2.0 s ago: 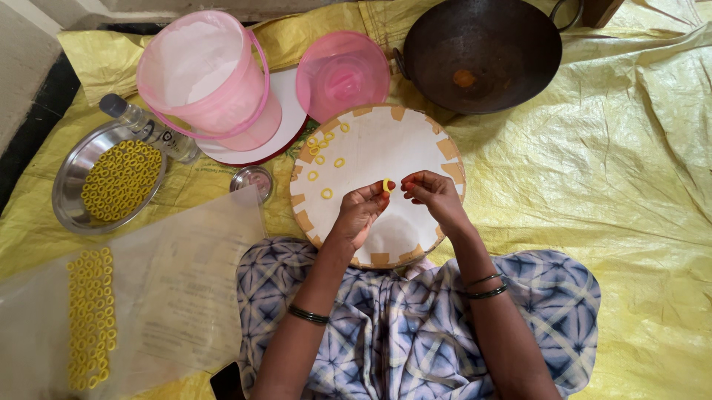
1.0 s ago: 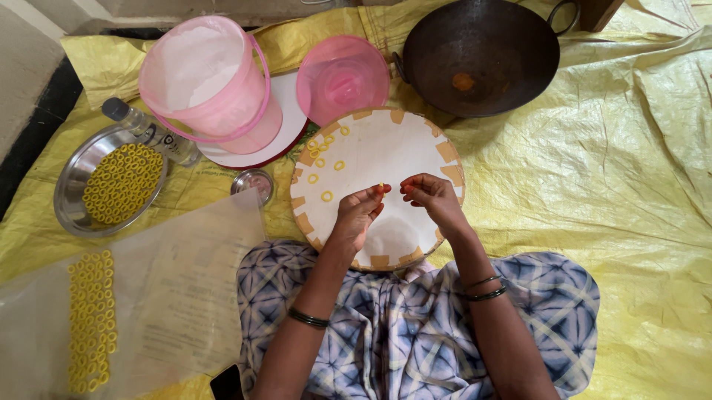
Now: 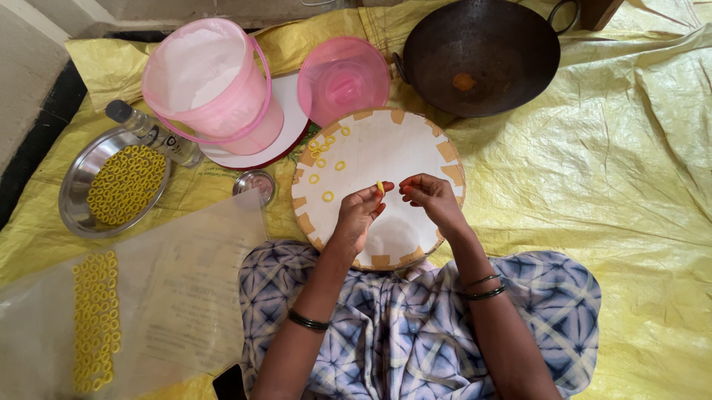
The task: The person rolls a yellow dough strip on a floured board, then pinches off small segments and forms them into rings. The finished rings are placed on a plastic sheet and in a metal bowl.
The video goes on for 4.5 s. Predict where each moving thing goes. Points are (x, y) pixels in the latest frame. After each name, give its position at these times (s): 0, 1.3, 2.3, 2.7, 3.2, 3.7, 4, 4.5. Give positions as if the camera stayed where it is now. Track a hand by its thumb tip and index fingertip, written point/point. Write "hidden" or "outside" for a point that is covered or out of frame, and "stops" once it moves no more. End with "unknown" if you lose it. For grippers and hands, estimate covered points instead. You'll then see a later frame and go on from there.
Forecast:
yellow dough ring: (380, 188) (393, 196) (392, 198) (393, 196) (393, 197) (393, 201) (400, 213) (368, 221)
left hand: (381, 193)/(389, 190) (389, 197)/(388, 193) (386, 197)/(392, 197) (387, 196)/(393, 197) (381, 191)/(389, 196) (376, 209)/(384, 208) (329, 228)/(333, 222) (211, 309)/(213, 304)
right hand: (405, 188)/(401, 187) (399, 195)/(392, 192) (400, 194)/(392, 192) (400, 194)/(395, 190) (398, 196)/(394, 192) (401, 198)/(395, 191) (407, 211)/(401, 207) (373, 221)/(366, 216)

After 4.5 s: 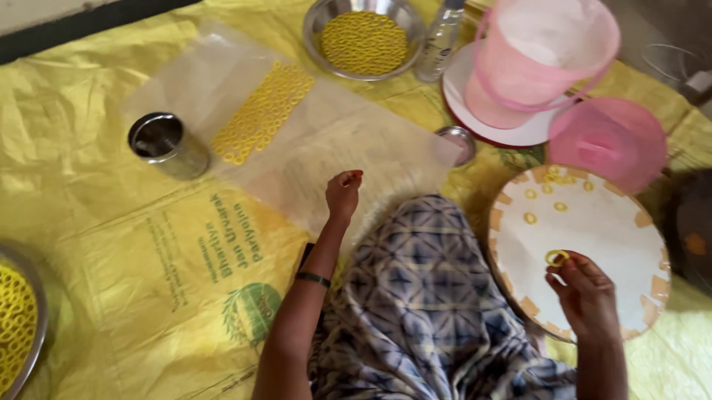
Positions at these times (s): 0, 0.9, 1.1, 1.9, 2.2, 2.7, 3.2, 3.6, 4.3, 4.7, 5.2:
yellow dough ring: (557, 258) (358, 147) (318, 140) (264, 137) stops
yellow dough ring: (561, 207) (561, 207) (561, 207) (561, 207) (561, 207) (561, 207) (561, 207) (561, 207) (561, 207) (558, 208) (551, 196)
yellow dough ring: (531, 193) (531, 193) (531, 193) (531, 193) (531, 193) (531, 193) (531, 193) (531, 193) (531, 193) (537, 189) (455, 172)
left hand: (359, 176)/(360, 173) (304, 184)/(290, 176) (304, 179)/(291, 172) (306, 182)/(291, 173) (306, 182)/(292, 171) (307, 182)/(294, 174) (308, 183)/(295, 174) (293, 193)/(281, 183) (492, 161)/(496, 152) (541, 186)/(542, 181) (468, 159)/(466, 155)
right hand: (569, 265)/(566, 255) (392, 159)/(388, 154) (349, 152)/(347, 151) (284, 153)/(285, 150) (290, 151)/(289, 149) (293, 154)/(294, 147) (299, 145)/(298, 143) (438, 143)/(435, 138) (573, 204)/(575, 196) (565, 209)/(566, 205) (564, 195)/(553, 190)

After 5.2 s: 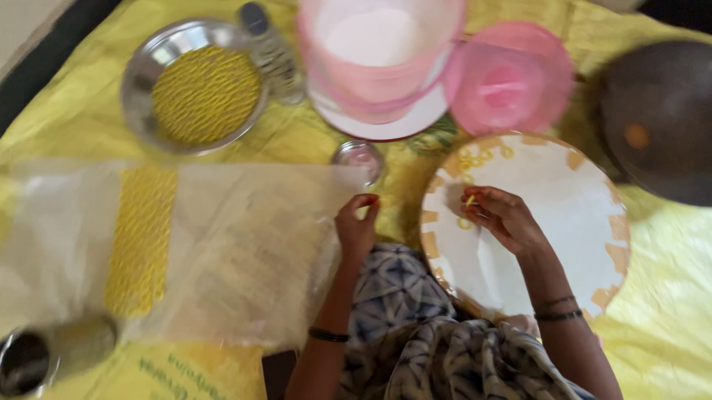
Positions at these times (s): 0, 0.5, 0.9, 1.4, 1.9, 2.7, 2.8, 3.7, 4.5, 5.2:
yellow dough ring: (471, 201) (376, 237) (327, 263) (212, 280) (182, 294) stops
yellow dough ring: (372, 217) (295, 234) (238, 246) (238, 246) (238, 246) (238, 246) (238, 246) (238, 246) (198, 281) (169, 313)
left hand: (377, 203)/(373, 198) (229, 252)/(226, 252) (213, 300)/(188, 298) (215, 303)/(193, 301) (215, 304)/(190, 303) (220, 302)/(193, 302) (224, 299)/(191, 303) (215, 303)/(193, 300) (216, 303)/(194, 301) (234, 298)/(204, 298)
right hand: (482, 198)/(470, 194) (378, 237)/(369, 234) (322, 268)/(318, 268) (203, 283)/(202, 279) (174, 297)/(168, 291) (179, 293)/(175, 287) (180, 297)/(184, 290) (244, 241)/(236, 230) (195, 278)/(194, 273) (159, 313)/(155, 313)

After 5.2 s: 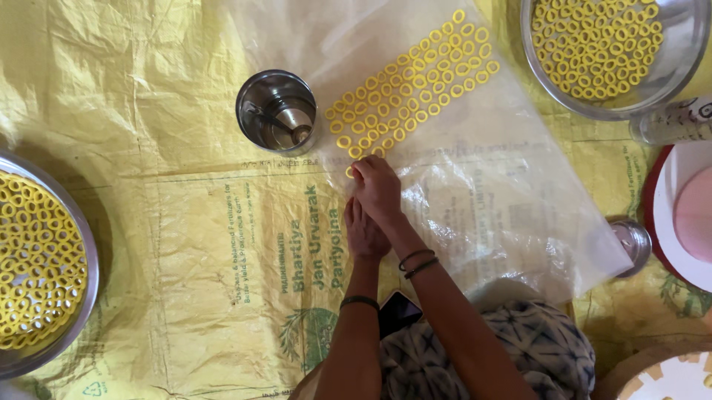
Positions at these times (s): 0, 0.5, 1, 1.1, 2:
yellow dough ring: outside outside outside outside (666, 383)
left hand: (396, 217)/(379, 189) (397, 213)/(387, 187) (385, 218)/(376, 200) (381, 215)/(374, 198) (392, 217)/(386, 192)
right hand: (355, 170)/(355, 167) (395, 188)/(395, 181) (567, 271)/(576, 264) (627, 321)/(639, 319) (666, 382)/(670, 377)

